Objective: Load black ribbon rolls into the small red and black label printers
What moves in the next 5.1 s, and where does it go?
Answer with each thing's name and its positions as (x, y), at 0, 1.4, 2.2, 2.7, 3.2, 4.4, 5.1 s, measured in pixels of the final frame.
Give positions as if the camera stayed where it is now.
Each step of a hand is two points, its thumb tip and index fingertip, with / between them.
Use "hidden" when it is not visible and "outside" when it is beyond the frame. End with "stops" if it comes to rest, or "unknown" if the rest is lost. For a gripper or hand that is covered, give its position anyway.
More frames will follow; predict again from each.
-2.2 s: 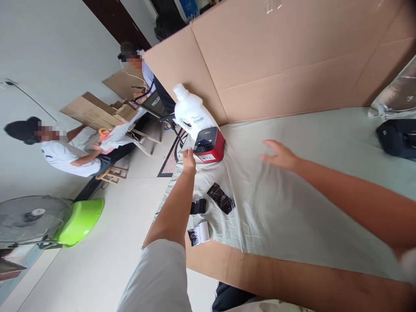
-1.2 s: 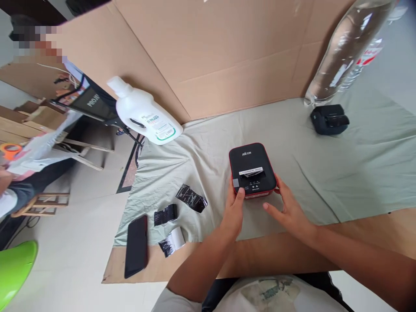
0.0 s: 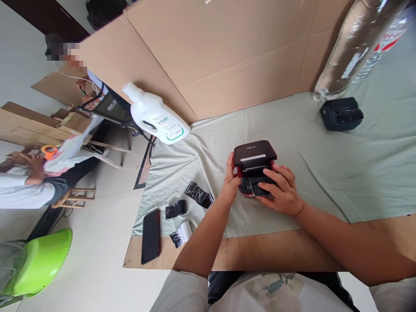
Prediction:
black ribbon roll: (176, 209) hidden (175, 207) (186, 205) (247, 188) (258, 178) (256, 178)
black ribbon roll: hidden (205, 201) (192, 214) stops
left hand: (243, 180)/(234, 153) (200, 201)/(201, 187) (178, 214)/(184, 200) (179, 195)/(185, 187) (252, 200)/(248, 184) (245, 170)/(257, 164) (243, 152)/(240, 134)
right hand: (257, 193)/(258, 187) (262, 196)/(267, 171) (259, 194)/(266, 171) (260, 193)/(266, 173) (264, 216)/(261, 186) (269, 186)/(269, 174) (258, 191)/(260, 178)

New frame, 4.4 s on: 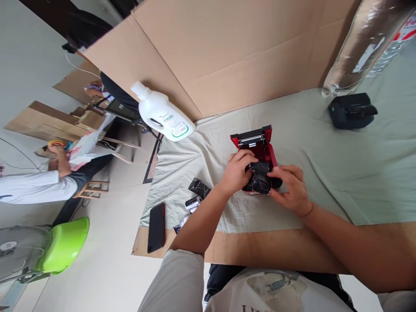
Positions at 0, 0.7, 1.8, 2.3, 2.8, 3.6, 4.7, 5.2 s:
red and black label printer: (257, 160) (256, 165) (258, 167) (258, 168) (258, 169) (259, 168) (188, 140) (187, 139)
left hand: (246, 168)/(258, 162) (244, 149)/(242, 132) (255, 181)/(253, 165) (254, 184)/(252, 169) (253, 182)/(248, 165) (243, 168)/(248, 164) (182, 132)/(182, 131) (251, 177)/(254, 176)
right hand: (269, 185)/(269, 173) (258, 189)/(261, 176) (257, 191)/(266, 165) (258, 190)/(268, 164) (259, 192)/(269, 168) (285, 163)/(276, 157) (258, 185)/(255, 178) (273, 191)/(269, 186)

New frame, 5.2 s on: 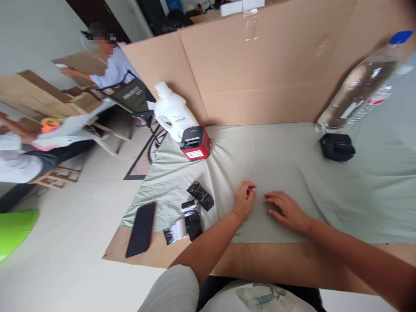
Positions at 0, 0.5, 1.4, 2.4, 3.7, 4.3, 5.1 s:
small black label printer: (337, 147) (334, 145) (251, 183) (258, 186) (257, 192) stops
left hand: (252, 188)/(255, 188) (256, 191)/(259, 191) (247, 182)/(240, 167) (248, 180)/(247, 171) (253, 183)/(257, 182) (258, 191)/(257, 187) (255, 190)/(256, 182)
right hand: (271, 205)/(267, 199) (321, 148)/(347, 139) (259, 185)/(269, 166) (257, 190)/(266, 167) (267, 178)/(265, 181) stops

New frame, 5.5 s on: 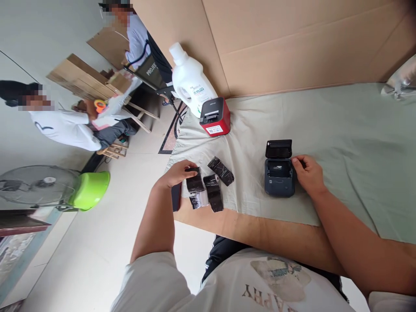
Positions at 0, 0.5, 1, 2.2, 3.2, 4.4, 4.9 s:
small black label printer: (280, 173) (279, 173) (283, 171) (288, 173) (288, 175) (327, 142) outside
black ribbon roll: (221, 171) (221, 170) (271, 212) (279, 175) hidden hidden hidden
left hand: (199, 172)/(198, 168) (212, 164)/(211, 159) (271, 209)/(280, 199) (276, 155)/(269, 138) (276, 178)/(278, 164) (277, 178)/(279, 167) (284, 188)/(290, 178)
right hand: (293, 158)/(291, 161) (292, 159)/(291, 161) (292, 159)/(290, 162) (292, 158)/(290, 162) (279, 169)/(281, 155) (310, 138)/(311, 141) outside

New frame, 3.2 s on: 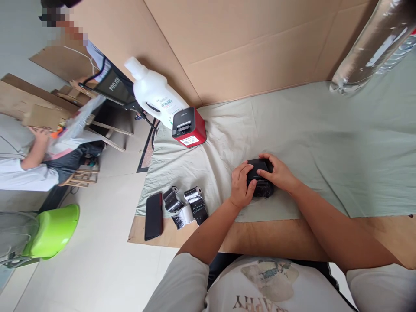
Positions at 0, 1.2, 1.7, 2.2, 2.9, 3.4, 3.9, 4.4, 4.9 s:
red and black label printer: (189, 127) (189, 127) (189, 127) (189, 127) (192, 127) (210, 131) (264, 171) stops
small black label printer: (261, 178) (290, 141) (357, 108) stops
left hand: (254, 181)/(253, 166) (256, 180)/(257, 169) (265, 188)/(269, 178) (270, 238)/(278, 217) (200, 124)/(176, 118) (215, 136)/(194, 121) (280, 204)/(251, 169) (243, 185)/(238, 165) (245, 184)/(239, 154)
right hand: (257, 170)/(257, 157) (279, 137)/(281, 139) (363, 87)/(361, 101) unknown

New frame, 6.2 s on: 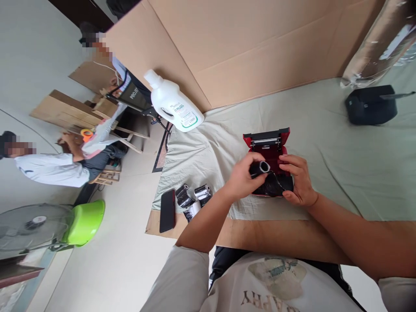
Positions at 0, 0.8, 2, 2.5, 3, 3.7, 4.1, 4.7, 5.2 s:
red and black label printer: (270, 166) (266, 168) (268, 165) (267, 164) (266, 166) (267, 169) (268, 169) (255, 165) (197, 132)
black ribbon roll: (261, 170) hidden (215, 197) stops
black ribbon roll: (203, 194) (206, 199) (264, 173) (265, 174) (263, 171) hidden hidden hidden hidden
left hand: (263, 173)/(262, 163) (201, 192)/(206, 184) (269, 166)/(272, 162) (259, 153)/(264, 149) (251, 152)/(252, 134) (245, 182)/(255, 172) (247, 179)/(249, 167) (235, 166)/(239, 157) (182, 131)/(187, 130)
right hand: (282, 194)/(279, 167) (278, 193)/(274, 169) (275, 191)/(274, 173) (271, 186)/(266, 184) (262, 181)/(256, 178) (264, 196)/(273, 169) (275, 197)/(279, 169) (276, 179)/(273, 162) (268, 186)/(263, 178)

